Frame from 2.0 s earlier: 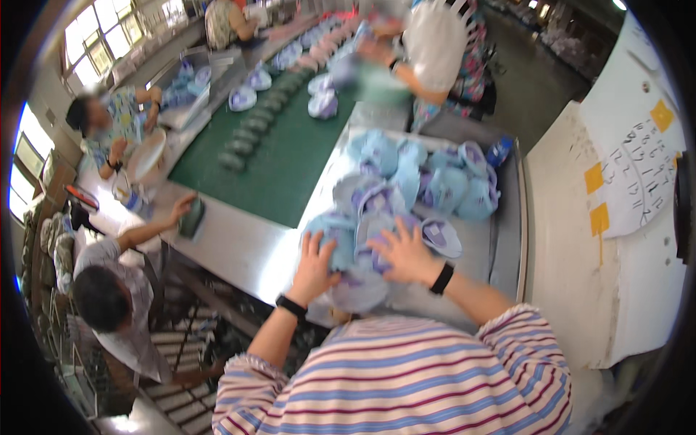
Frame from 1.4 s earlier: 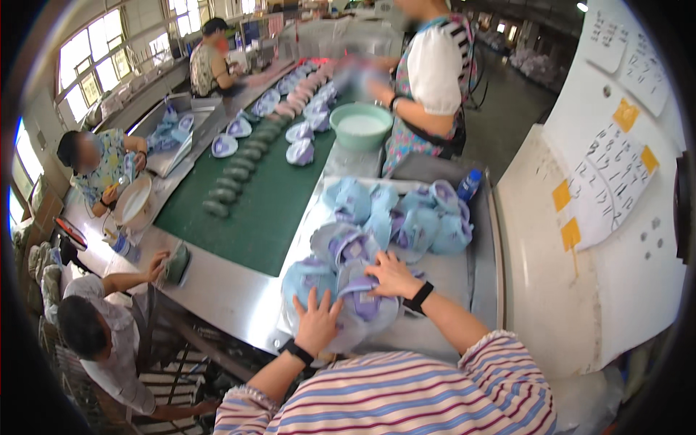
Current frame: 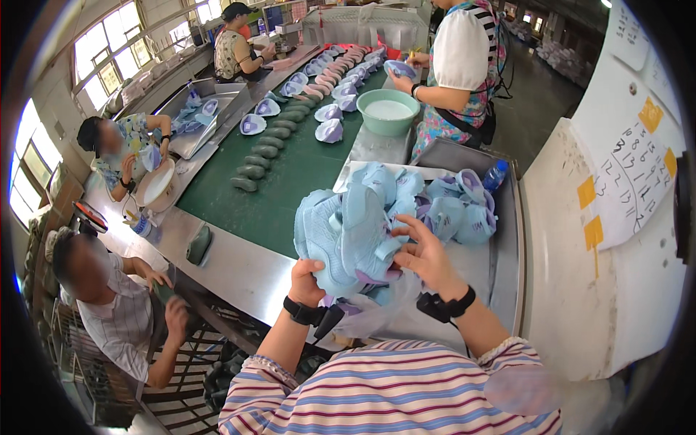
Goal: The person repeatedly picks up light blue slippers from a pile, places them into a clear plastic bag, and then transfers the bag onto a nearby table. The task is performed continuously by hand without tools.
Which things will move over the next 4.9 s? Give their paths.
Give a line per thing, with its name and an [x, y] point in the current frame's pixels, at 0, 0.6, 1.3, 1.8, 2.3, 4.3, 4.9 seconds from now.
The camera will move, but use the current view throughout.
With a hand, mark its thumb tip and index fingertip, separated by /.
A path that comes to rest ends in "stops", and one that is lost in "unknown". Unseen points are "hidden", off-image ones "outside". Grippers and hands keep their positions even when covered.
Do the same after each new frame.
bunch of light blue slipper uppers: [348, 234] [384, 235] [374, 272] [416, 266] [397, 247] [419, 217] [419, 217]
light blue slipper upper: [315, 226] [333, 226] [361, 216] [327, 195] [366, 208] [264, 240] [196, 172]
left hand: [320, 265]/[334, 234] [334, 245]/[330, 219] [344, 231]/[346, 214] [314, 214]/[315, 197] [361, 236]/[357, 216] [252, 247]/[253, 237] [213, 184]/[207, 180]
right hand: [396, 258]/[398, 219] [445, 224]/[419, 212] [396, 245]/[384, 232] [439, 254]/[418, 249] [429, 231]/[423, 227] [476, 221]/[478, 222] [448, 230]/[446, 226]

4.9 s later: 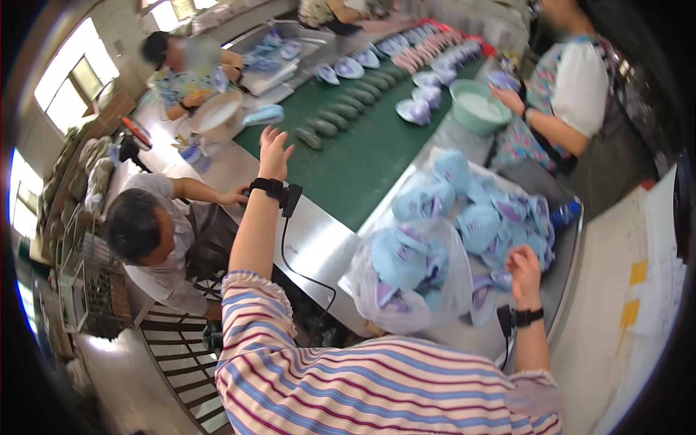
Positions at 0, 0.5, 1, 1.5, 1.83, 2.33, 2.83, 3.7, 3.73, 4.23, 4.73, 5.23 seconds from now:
clear plastic bag: [411, 275] [411, 275] [411, 275] [411, 275] [411, 275] [411, 275] [411, 275] [411, 275] [400, 272] [391, 287] [400, 279] [400, 279]
light blue slipper upper: [264, 115] [315, 132] [315, 132] [315, 132] [315, 132] [315, 132] [315, 132] hidden hidden hidden hidden hidden
light blue slipper upper: [399, 257] [400, 259] [448, 235] [378, 264] [387, 278] [517, 258] [503, 253] stops
light blue slipper upper: hidden hidden hidden hidden [436, 297] [425, 264] [465, 252] hidden hidden hidden hidden hidden
bunch of light blue slipper uppers: hidden hidden hidden hidden hidden hidden hidden [399, 263] [397, 263] [420, 261] [422, 270] [421, 270]
left hand: [282, 132]/[275, 126] [375, 290]/[401, 260] [420, 251]/[423, 212] [377, 246]/[373, 246] [414, 252]/[416, 243] [430, 285]/[428, 253] [435, 280]/[436, 255] [326, 292]/[327, 289] [333, 294]/[333, 289] [351, 295]/[348, 272] [399, 275]/[407, 259] [395, 255]/[405, 240]
right hand: [516, 255]/[515, 250] [456, 296]/[450, 265] [466, 241]/[472, 208] [441, 303]/[435, 289] [434, 271]/[427, 246] [491, 265]/[497, 253] [477, 262]/[477, 247] [377, 278]/[395, 247] [374, 280]/[392, 247] [450, 262]/[445, 243] [445, 283]/[443, 260] [454, 275]/[460, 242]

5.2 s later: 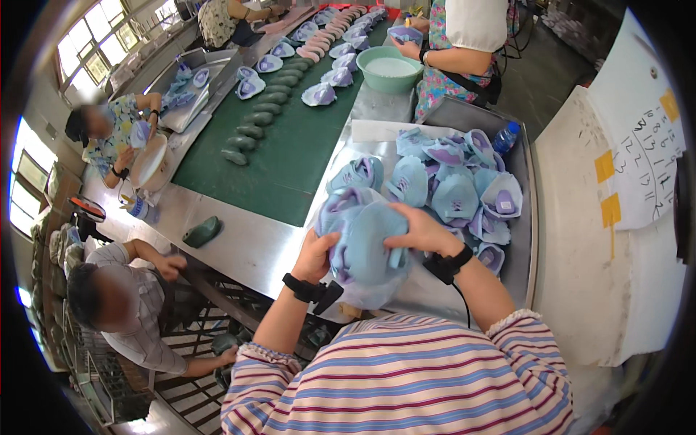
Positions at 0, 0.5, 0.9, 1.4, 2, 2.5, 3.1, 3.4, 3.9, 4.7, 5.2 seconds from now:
clear plastic bag: [364, 272] [364, 272] [364, 272] [364, 272] [364, 272] [364, 272] [364, 272] [364, 272] [364, 272] [364, 272] [353, 249]
bunch of light blue slipper uppers: [364, 239] [368, 223] [386, 245] [394, 215] [403, 210] [442, 192] stops
light blue slipper uppers: hidden [323, 198] [338, 231] [350, 202] [336, 199] [257, 221] [189, 136] [208, 126] stops
light blue slipper upper: hidden hidden hidden hidden hidden [355, 236] [355, 236] [366, 231] [371, 217] hidden hidden
light blue slipper uppers with straps: hidden hidden hidden hidden hidden hidden hidden hidden hidden [350, 246] [366, 253]
left hand: [330, 232]/[340, 216] [337, 242]/[349, 218] [333, 241]/[337, 210] [343, 216]/[351, 199] [325, 207]/[307, 180] [252, 232]/[252, 222] [284, 171]/[290, 161] [350, 257]/[343, 222] [352, 236]/[344, 230] [331, 255]/[325, 243] [364, 252]/[352, 247]
right hand: [398, 233]/[396, 200] [401, 238]/[388, 214] [425, 260]/[422, 239] [442, 224]/[424, 208] [427, 199]/[418, 193] [480, 207]/[483, 201] [392, 239]/[390, 237] [397, 235]/[398, 225] [377, 229]/[381, 217] [363, 262]/[348, 237] [398, 224]/[389, 198]

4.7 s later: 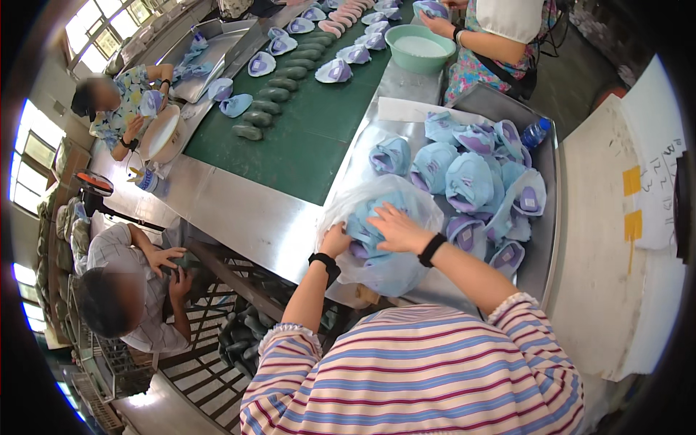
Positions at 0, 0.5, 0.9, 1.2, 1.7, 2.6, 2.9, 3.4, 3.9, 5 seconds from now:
clear plastic bag: [378, 239] [387, 236] [403, 253] stops
light blue slipper uppers with straps: [372, 228] [390, 237] [388, 215] [379, 216] [378, 214] [360, 227] [365, 230] [396, 211] [385, 222] [374, 196]
light blue slipper upper with strap: hidden hidden hidden hidden hidden hidden hidden [405, 260] [409, 266] [436, 207]
left hand: [351, 237]/[344, 223] [387, 236]/[374, 230] [392, 242]/[385, 223] [383, 235]/[369, 214] [397, 253]/[389, 241] [349, 244]/[349, 241] [351, 245]/[354, 244] [388, 266]/[388, 256] [376, 248]/[380, 251] [366, 225]/[369, 218]
right hand: [386, 247]/[371, 220] [423, 209]/[416, 182] [390, 219]/[401, 200] [407, 207]/[408, 191] [398, 240]/[403, 211] [413, 220]/[399, 178] [349, 232]/[330, 210] [412, 260]/[419, 225] [419, 268]/[421, 230] [459, 213]/[445, 208]

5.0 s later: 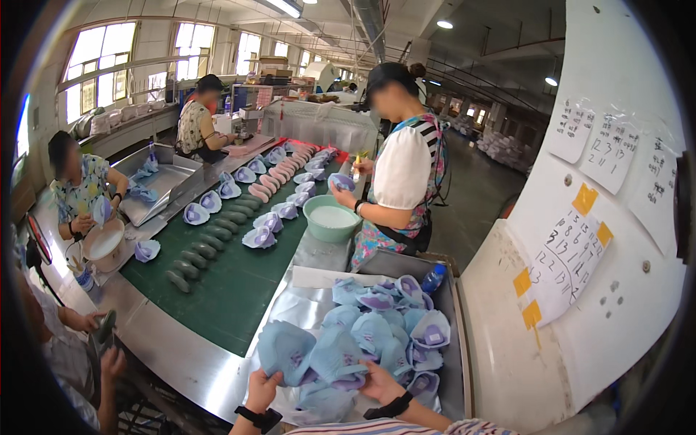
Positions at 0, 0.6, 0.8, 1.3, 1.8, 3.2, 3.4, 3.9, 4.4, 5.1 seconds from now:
light blue slipper uppers with straps: [285, 350] [269, 334] [264, 335] [300, 341] hidden [158, 259] stops
light blue slipper upper with strap: [338, 357] [342, 330] [333, 333] [318, 357] [316, 370] hidden hidden hidden hidden hidden
stack of light blue slipper uppers: hidden [321, 397] [321, 397] hidden hidden [328, 401] [326, 398] [327, 414] [330, 408] [325, 416]
left hand: [279, 372]/[281, 367] [257, 351]/[258, 346] [254, 350]/[256, 347] [296, 355]/[289, 352] [302, 368]/[294, 366] [316, 431]/[308, 405] [313, 405]/[301, 393] [318, 416]/[311, 407] [318, 426]/[319, 405] [317, 425]/[313, 415]
right hand: [359, 359]/[347, 356] [365, 318]/[358, 308] [355, 319]/[346, 308] [332, 335]/[323, 329] [323, 358]/[322, 357] [374, 419]/[352, 394] [340, 404]/[339, 383] [340, 415]/[332, 408] [332, 408]/[333, 399] [324, 419]/[323, 408]

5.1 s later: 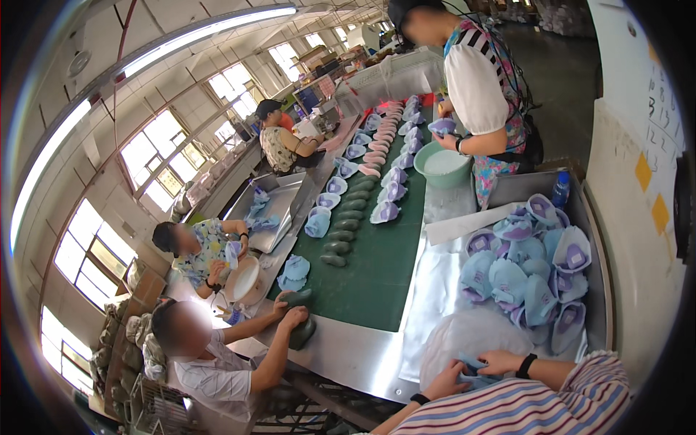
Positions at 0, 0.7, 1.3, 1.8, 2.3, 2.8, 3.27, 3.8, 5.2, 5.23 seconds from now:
light blue slipper upper: hidden hidden hidden hidden hidden [414, 321] [414, 286] [426, 273] hidden hidden
stack of light blue slipper uppers: [475, 372] [476, 371] [474, 374] [476, 366] [481, 367] [510, 319] [495, 276] [456, 314] [460, 341] [454, 342]
left hand: [468, 383]/[465, 373] [468, 380]/[466, 368] [468, 381]/[464, 369] [470, 374]/[467, 360] [467, 385]/[471, 377] [394, 336]/[403, 328] [400, 307]/[408, 298] [404, 298]/[421, 294] [445, 341]/[444, 327] [438, 339]/[438, 327]
right hand: [475, 375]/[476, 363] [475, 371]/[478, 364] [475, 370]/[477, 364] [477, 363]/[477, 357] [479, 366]/[484, 360] [519, 319]/[515, 310] [516, 265]/[507, 249] [469, 305]/[464, 283] [475, 329]/[476, 320] [470, 329]/[469, 318]

